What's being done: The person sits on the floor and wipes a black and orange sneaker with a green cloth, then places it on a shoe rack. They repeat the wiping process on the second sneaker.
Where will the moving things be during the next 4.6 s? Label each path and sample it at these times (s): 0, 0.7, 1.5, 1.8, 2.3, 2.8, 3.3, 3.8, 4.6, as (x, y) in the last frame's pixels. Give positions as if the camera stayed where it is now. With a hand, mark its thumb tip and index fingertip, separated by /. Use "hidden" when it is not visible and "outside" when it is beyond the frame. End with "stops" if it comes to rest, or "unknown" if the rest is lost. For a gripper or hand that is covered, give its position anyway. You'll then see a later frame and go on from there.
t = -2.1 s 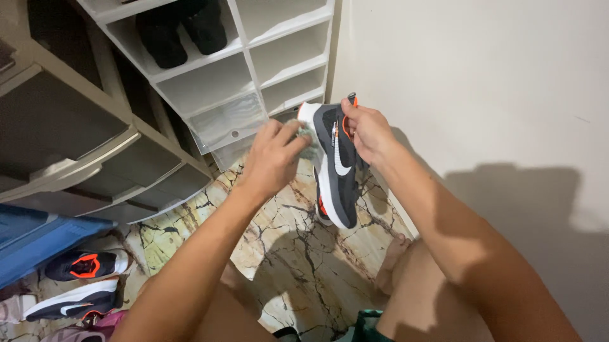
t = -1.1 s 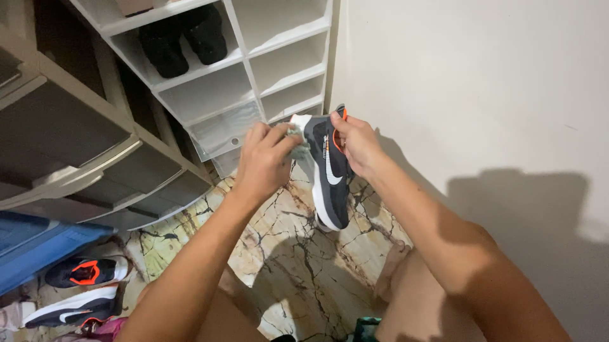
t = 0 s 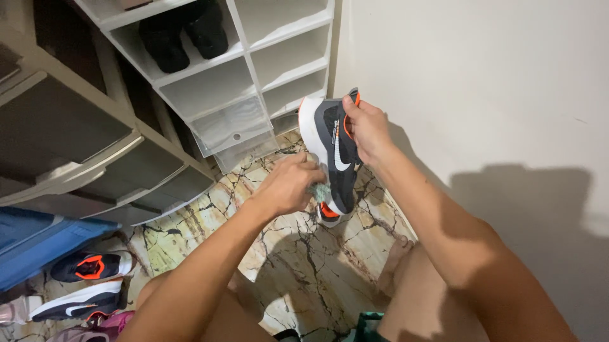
black and orange sneaker: (333, 152) (334, 153) (334, 155) (334, 161) (339, 149) (332, 154) (338, 147) (336, 149) (342, 143)
green cloth: (321, 192) (313, 143) (295, 131) (311, 146) (323, 176) (300, 130) (325, 168) (298, 134) (321, 183)
left hand: (304, 191)/(322, 180) (304, 155)/(318, 147) (285, 140)/(300, 124) (303, 156)/(316, 147) (304, 181)/(324, 171) (288, 142)/(304, 127) (311, 171)/(326, 166) (292, 143)/(303, 129) (307, 190)/(324, 175)
right hand: (346, 98)/(337, 106) (354, 92)/(342, 102) (349, 96)/(338, 106) (350, 99)/(340, 108) (362, 90)/(349, 100) (343, 98)/(332, 109) (362, 89)/(349, 98) (348, 94)/(336, 103) (367, 85)/(353, 94)

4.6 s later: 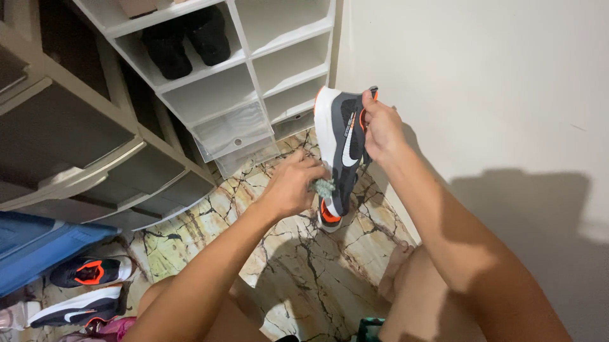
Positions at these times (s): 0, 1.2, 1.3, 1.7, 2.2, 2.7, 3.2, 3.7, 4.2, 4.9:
black and orange sneaker: (343, 147) (339, 139) (338, 137) (325, 134) (322, 144) (331, 130) (327, 129) (328, 135) (319, 124) (330, 140)
green cloth: (323, 186) (323, 203) (321, 201) (286, 151) (286, 151) (311, 168) (295, 150) (304, 155) (292, 137) (311, 147)
left hand: (309, 193)/(326, 179) (311, 207)/(326, 196) (306, 207)/(325, 195) (279, 161)/(290, 141) (280, 159)/(289, 139) (298, 174)/(312, 156) (289, 163)/(296, 142) (296, 164)/(307, 147) (285, 152)/(298, 134) (301, 163)/(317, 151)
right hand: (368, 91)/(354, 99) (366, 91)/(352, 99) (360, 93)/(348, 99) (325, 145)/(329, 129) (321, 160)/(316, 143) (325, 156)/(321, 137) (326, 156)/(323, 133) (325, 151)/(325, 129) (324, 144)/(326, 114) (336, 115)/(341, 100)

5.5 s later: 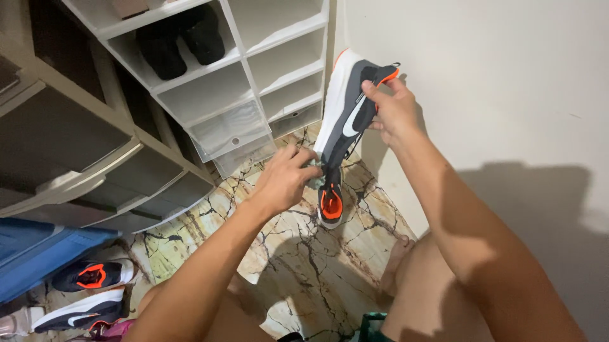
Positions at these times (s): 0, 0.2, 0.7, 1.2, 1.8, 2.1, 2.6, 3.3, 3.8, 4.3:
black and orange sneaker: (348, 110) (351, 109) (348, 113) (322, 141) (304, 124) (309, 119) (324, 136) (332, 126) (320, 140) (324, 132)
green cloth: (315, 174) (311, 180) (307, 170) (299, 146) (271, 123) (280, 128) (301, 138) (306, 166) (281, 122) (302, 147)
left hand: (303, 181)/(320, 175) (299, 186)/(316, 183) (289, 175)/(312, 163) (294, 155)/(304, 140) (265, 140)/(273, 115) (272, 142)/(284, 123) (296, 154)/(309, 142) (293, 170)/(312, 158) (277, 140)/(291, 124) (297, 161)/(310, 153)
right hand: (364, 84)/(369, 78) (374, 80)/(379, 76) (364, 84)/(369, 76) (326, 112)/(330, 97) (310, 144)/(311, 117) (313, 137)/(315, 110) (326, 116)/(330, 99) (338, 106)/(344, 90) (317, 128)/(319, 103) (330, 112)/(333, 89)

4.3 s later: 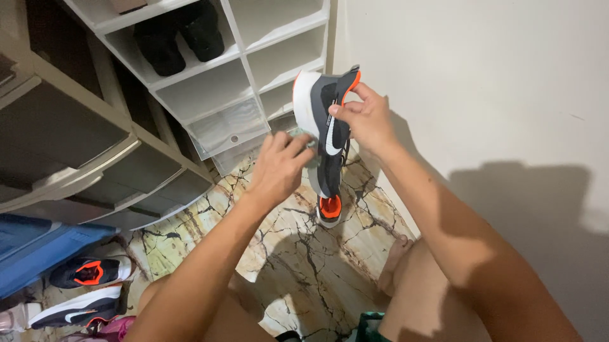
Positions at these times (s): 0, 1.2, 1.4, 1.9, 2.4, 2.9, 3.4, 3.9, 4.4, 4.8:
black and orange sneaker: (326, 130) (348, 111) (347, 114) (336, 119) (317, 154) (291, 110) (291, 75) (280, 46) (280, 40) (278, 35)
green cloth: (304, 144) (314, 181) (313, 181) (298, 196) (276, 185) (281, 183) (286, 161) (286, 125) (283, 120) (285, 117)
left hand: (299, 159)/(312, 151) (305, 180)/(318, 176) (301, 189)/(313, 184) (288, 201)/(303, 190) (275, 189)/(284, 170) (282, 180)/(292, 153) (287, 161)/(292, 120) (284, 126)/(285, 91) (281, 122)/(280, 83) (283, 119)/(279, 81)
right hand: (333, 110)/(335, 87) (366, 88)/(369, 77) (368, 88)/(369, 79) (347, 118)/(343, 100) (321, 178)/(314, 153) (326, 160)/(307, 143) (326, 134)/(318, 117) (306, 79)/(303, 38) (295, 81)/(313, 58) (291, 81)/(312, 51)

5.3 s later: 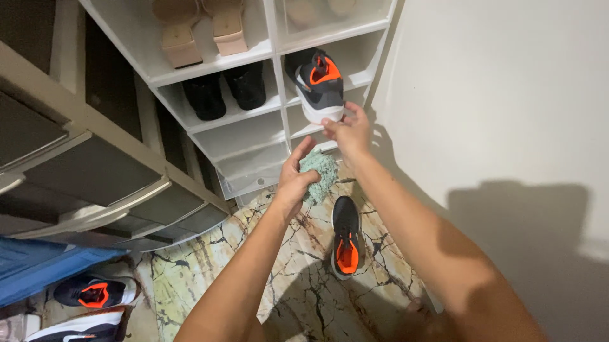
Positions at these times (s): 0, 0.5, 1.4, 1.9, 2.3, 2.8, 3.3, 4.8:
black and orange sneaker: (317, 84) (314, 74) (310, 69) (303, 74) (303, 74) (311, 71) stops
black and orange sneaker: (345, 237) (345, 237) (345, 237) (345, 237) (345, 237) (345, 237) (345, 237) (354, 187)
green cloth: (319, 175) (316, 164) (311, 134) (309, 173) (290, 236) (295, 228) (291, 228) (329, 197)
left hand: (317, 178)/(311, 138) (315, 167)/(308, 129) (314, 136)/(320, 120) (309, 183)/(308, 169) (287, 235)/(298, 224) (287, 232)/(297, 220) (283, 229)/(296, 217) (318, 205)/(332, 183)
right hand: (324, 122)/(344, 104) (328, 107)/(336, 95) (329, 107)/(322, 85) (341, 146)/(337, 142) (327, 167)/(323, 147) (320, 132)/(313, 93) (349, 236)/(354, 234) (359, 212)/(357, 190)

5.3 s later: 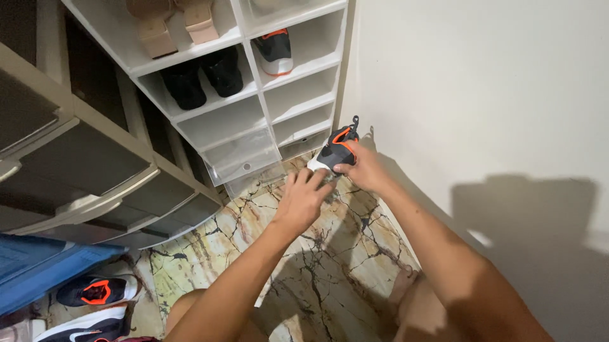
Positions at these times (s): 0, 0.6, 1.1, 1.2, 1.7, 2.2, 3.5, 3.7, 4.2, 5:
black and orange sneaker: (335, 152) (330, 151) (317, 142) (317, 140) (304, 155) (308, 142) (308, 135) (306, 131) (301, 140) (300, 146)
green cloth: (309, 174) (318, 178) (304, 172) (304, 170) (272, 148) (297, 168) (286, 173) (286, 170) (271, 149) (267, 148)
left hand: (315, 194)/(332, 183) (300, 185)/(320, 176) (294, 182)/(313, 167) (293, 181)/(312, 165) (270, 161)/(272, 138) (291, 179)/(299, 154) (286, 166)/(283, 149) (280, 159)/(276, 152) (281, 159)/(277, 139) (270, 160)/(274, 140)
right hand: (335, 168)/(339, 148) (332, 172)/(330, 152) (334, 177)/(341, 165) (336, 178)/(340, 165) (329, 193)/(329, 176) (332, 182)/(334, 169) (329, 182)/(331, 168) (327, 180)/(328, 164) (326, 186)/(326, 169) (329, 190)/(327, 171)

